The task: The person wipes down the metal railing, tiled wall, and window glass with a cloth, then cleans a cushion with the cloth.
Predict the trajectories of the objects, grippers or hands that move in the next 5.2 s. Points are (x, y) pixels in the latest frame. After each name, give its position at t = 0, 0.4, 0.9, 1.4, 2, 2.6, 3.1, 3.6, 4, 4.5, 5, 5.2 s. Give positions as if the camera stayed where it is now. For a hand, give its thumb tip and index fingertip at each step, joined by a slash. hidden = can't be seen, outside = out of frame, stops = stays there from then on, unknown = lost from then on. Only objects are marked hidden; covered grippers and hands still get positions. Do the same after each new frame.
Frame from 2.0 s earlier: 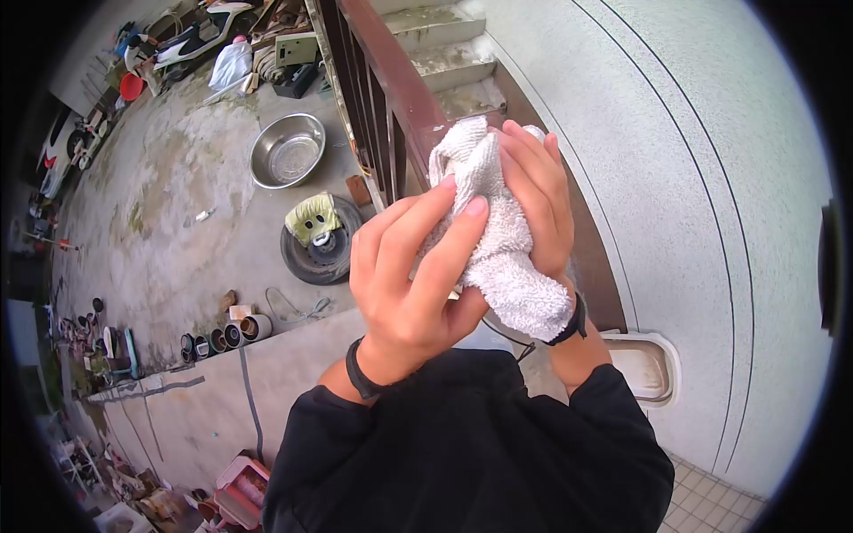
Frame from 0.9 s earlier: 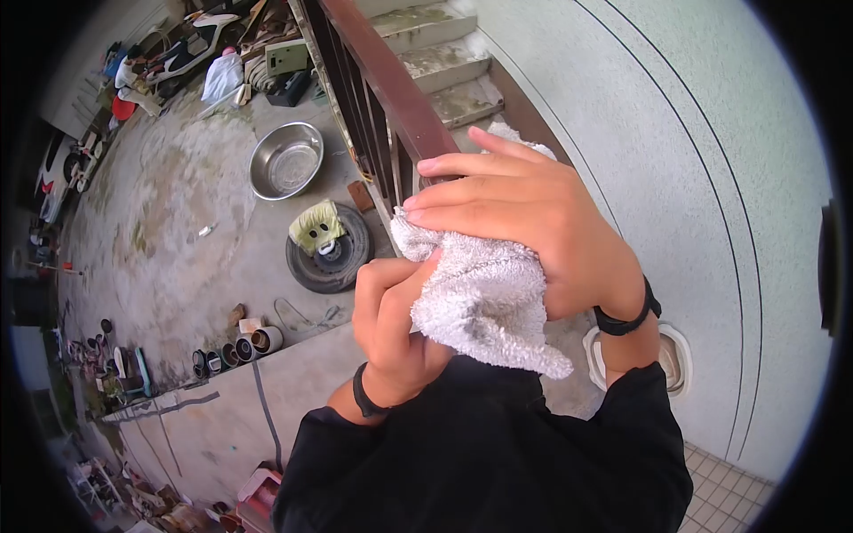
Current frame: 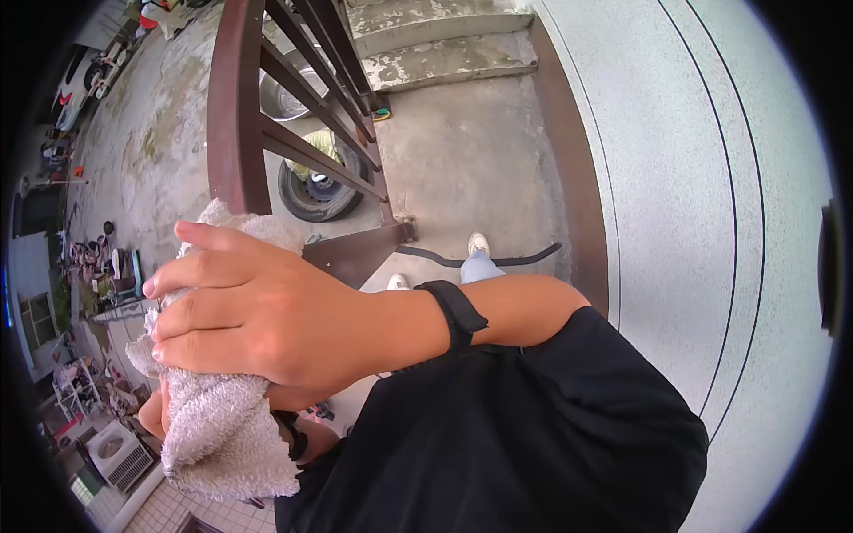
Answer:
white terry cloth: (220, 373) (366, 283) (403, 79) (328, 9) outside (319, 21) outside outside outside outside outside outside
left hand: (178, 376)/(156, 381) (355, 322)/(331, 314) (395, 98)/(380, 72) (339, 21)/(316, 7) outside (319, 24)/(307, 24) outside outside/(328, 5) outside outside outside outside
right hand: (236, 374)/(177, 366) (380, 296)/(340, 279) (422, 100)/(387, 74) (349, 10)/(319, 0) outside (324, 23)/(306, 22) outside outside outside outside outside outside

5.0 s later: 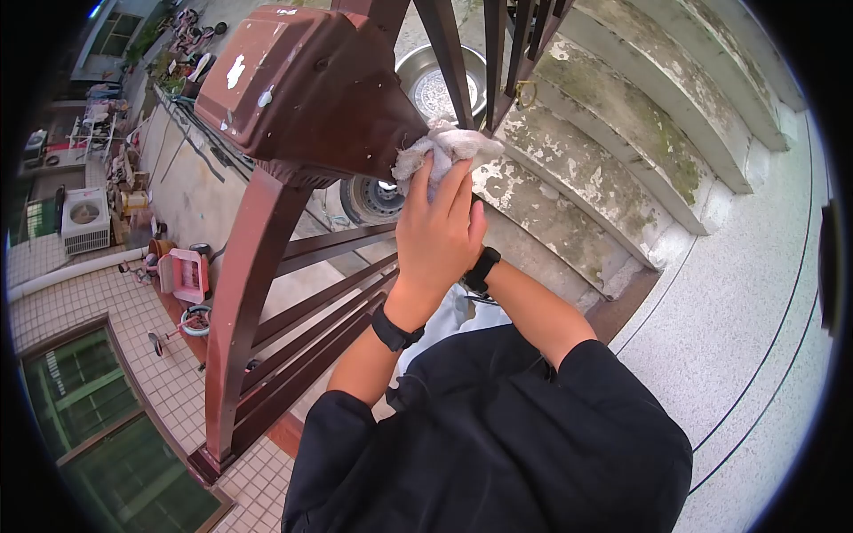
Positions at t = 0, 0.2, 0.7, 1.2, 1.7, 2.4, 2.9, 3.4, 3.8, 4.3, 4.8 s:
white terry cloth: (440, 153) (418, 189) (204, 129) (189, 110) (229, 154) (244, 126) (218, 130) (339, 162) (452, 132) (424, 88) (457, 150)
left hand: (471, 209)/(467, 178) (446, 258)/(440, 223) (323, 299)/(166, 239) (218, 145)/(135, 127) (327, 264)/(240, 217) (377, 287)/(266, 225) (246, 219)/(207, 174) (389, 224)/(349, 199) (464, 188)/(464, 156) (497, 164)/(470, 101) (482, 211)/(471, 167)
right hand: (416, 218)/(422, 169) (397, 239)/(405, 190) (248, 195)/(214, 124) (185, 106)/(212, 85) (269, 202)/(210, 185) (312, 158)/(214, 126) (221, 214)/(180, 177) (354, 193)/(365, 121) (422, 178)/(431, 146) (430, 134)/(420, 110) (459, 173)/(453, 168)

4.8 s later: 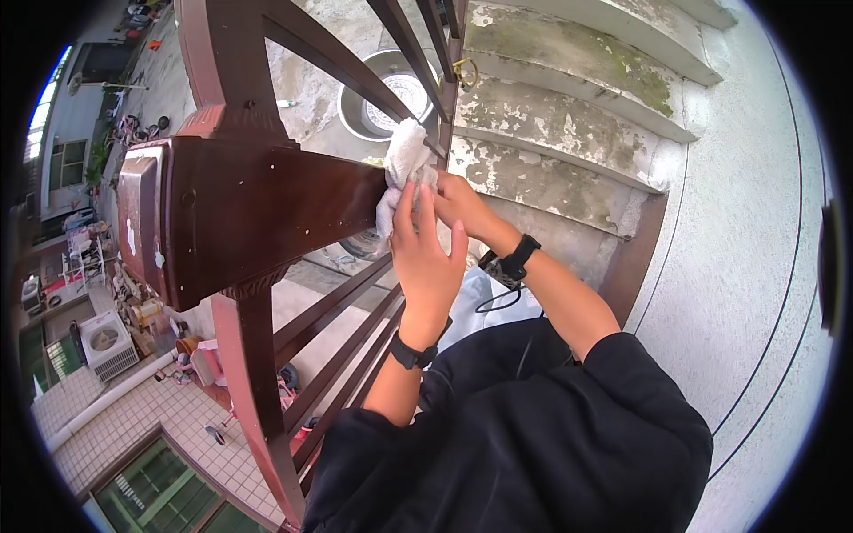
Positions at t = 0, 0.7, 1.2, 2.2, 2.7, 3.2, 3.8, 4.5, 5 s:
white terry cloth: (407, 171) (386, 139) (332, 134) (359, 152) (345, 144) (424, 216) (348, 310) (386, 246) (354, 244)
left hand: (456, 225)/(425, 186) (463, 200)/(403, 169) (452, 130)/(369, 126) (512, 222)/(439, 166) (475, 170)/(391, 140) (467, 246)/(415, 216) (398, 321)/(317, 343) (396, 245)/(351, 245) (381, 249)/(328, 259)
right hand: (420, 191)/(413, 188) (445, 157)/(393, 115) (352, 126)/(332, 149) (421, 115)/(347, 158) (362, 120)/(339, 144) (432, 201)/(418, 193) (380, 330)/(345, 264) (397, 240)/(387, 228) (390, 246)/(369, 225)

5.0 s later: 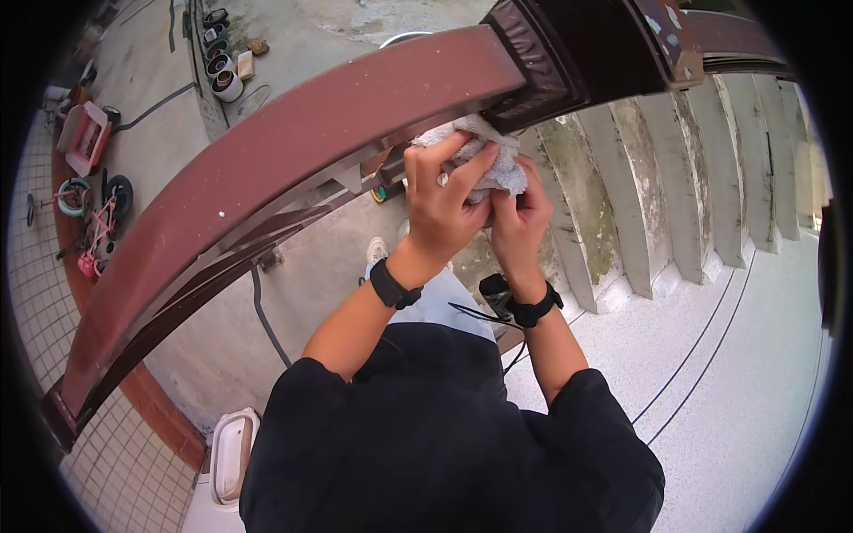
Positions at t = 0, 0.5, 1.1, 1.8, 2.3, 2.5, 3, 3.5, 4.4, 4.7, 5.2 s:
white terry cloth: (480, 157) (439, 185) (626, 178) (613, 82) (694, 117) (750, 99) (728, 43) hidden (783, 97) (708, 86) (653, 68)
left hand: (489, 183)/(492, 147) (448, 198)/(438, 166) (600, 205)/(632, 175) (627, 123)/(599, 83) (694, 141)/(708, 96) (734, 95)/(753, 64) (739, 85)/(717, 38) unknown
right hand: (492, 188)/(495, 158) (453, 198)/(454, 181) (638, 200)/(647, 174) (610, 105)/(620, 63) (683, 143)/(699, 106) (779, 163)/(794, 139) (746, 89)/(748, 66) unknown

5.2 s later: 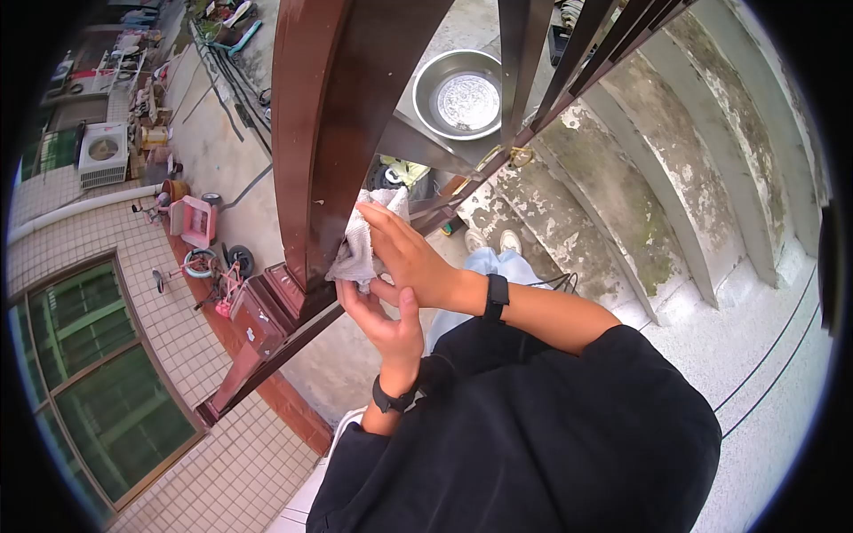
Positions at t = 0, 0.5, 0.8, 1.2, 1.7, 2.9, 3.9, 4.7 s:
white terry cloth: (367, 237) (382, 223) (418, 212) (371, 224) (398, 218) (377, 269) (459, 126) (440, 149)
left hand: (405, 289)/(345, 270) (387, 231)/(366, 228) (420, 219)/(407, 216) (366, 248)/(339, 239) (402, 226)/(385, 216) (424, 314)/(348, 283) (455, 187)/(455, 146) (471, 222)/(432, 172)
right hand: (378, 272)/(360, 223) (392, 241)/(387, 203) (424, 229)/(418, 196) (377, 254)/(355, 214) (401, 231)/(385, 195) (414, 304)/(386, 293) (477, 162)/(467, 130) (416, 191)/(443, 148)

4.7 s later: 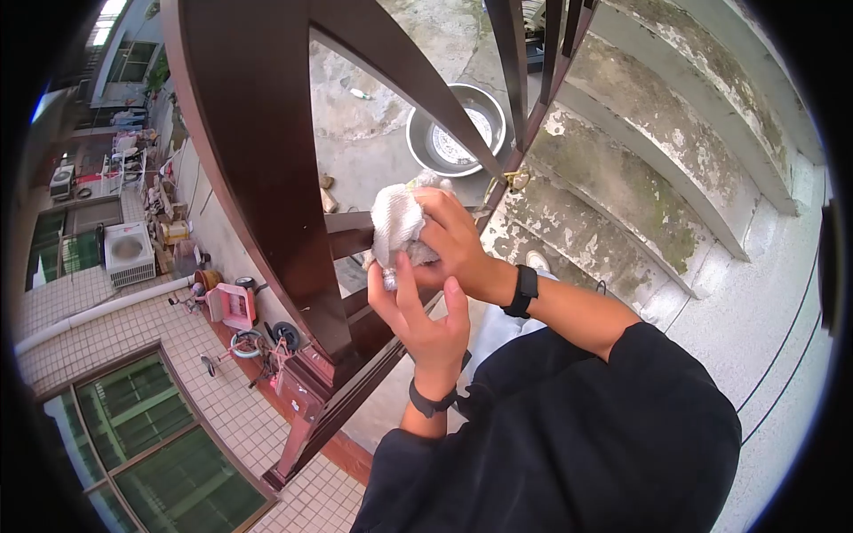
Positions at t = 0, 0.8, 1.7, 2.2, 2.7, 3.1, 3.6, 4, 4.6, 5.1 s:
white terry cloth: (403, 227) (434, 214) (398, 238) (373, 181) (415, 195) (404, 197) (386, 230) (451, 288) (318, 408) (217, 275)
left hand: (448, 280)/(397, 252) (468, 268)/(443, 242) unknown
right hand: (395, 266)/(404, 225) (442, 239)/(440, 206) (374, 307)/(356, 293) (380, 255)/(374, 188) (428, 232)/(423, 186) (413, 244)/(422, 156) (421, 263)/(405, 186) (477, 338)/(450, 235) (349, 415)/(305, 441) (246, 257)/(214, 232)

